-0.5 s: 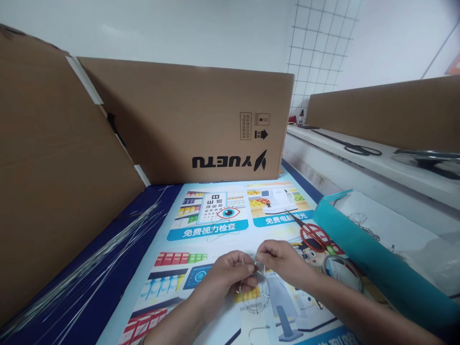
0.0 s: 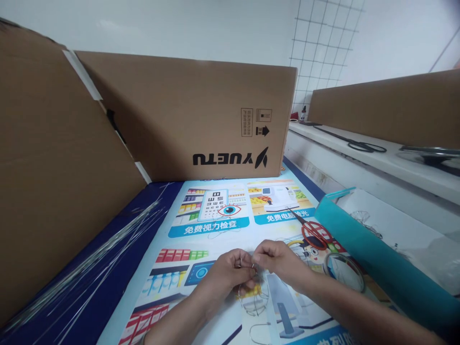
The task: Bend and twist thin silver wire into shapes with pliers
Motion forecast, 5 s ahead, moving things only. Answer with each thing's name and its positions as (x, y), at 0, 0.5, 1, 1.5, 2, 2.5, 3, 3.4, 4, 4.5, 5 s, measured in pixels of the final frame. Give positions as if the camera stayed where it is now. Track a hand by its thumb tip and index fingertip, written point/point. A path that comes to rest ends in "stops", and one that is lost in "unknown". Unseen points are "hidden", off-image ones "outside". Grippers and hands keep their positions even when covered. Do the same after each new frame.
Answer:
bent silver wire shape: (254, 287) (254, 290) (255, 292) (255, 289) (255, 288) (254, 287) (249, 281) (247, 275) (248, 274) (250, 275) (253, 275)
needle-nose pliers with yellow and black handles: hidden hidden hidden hidden hidden hidden (281, 252) (283, 253) (280, 246) (272, 266) (270, 267)
left hand: (257, 270)/(251, 266) (256, 269)/(255, 270) (261, 276)/(255, 271) (260, 272)/(250, 269) (258, 274)/(251, 269) (259, 273)/(248, 268) (256, 265)/(244, 265) (252, 259)/(240, 260) (253, 260)/(242, 261) (255, 262)/(243, 263) (252, 263)/(247, 264)
right hand: (256, 258)/(257, 264) (254, 259)/(256, 265) (253, 260)/(254, 266) (257, 260)/(259, 264) (256, 258)/(259, 263) (257, 256)/(258, 260) (286, 283)/(279, 249) (295, 268)/(282, 251) (287, 257)/(285, 255) (276, 273)/(280, 268) (278, 269)/(278, 267)

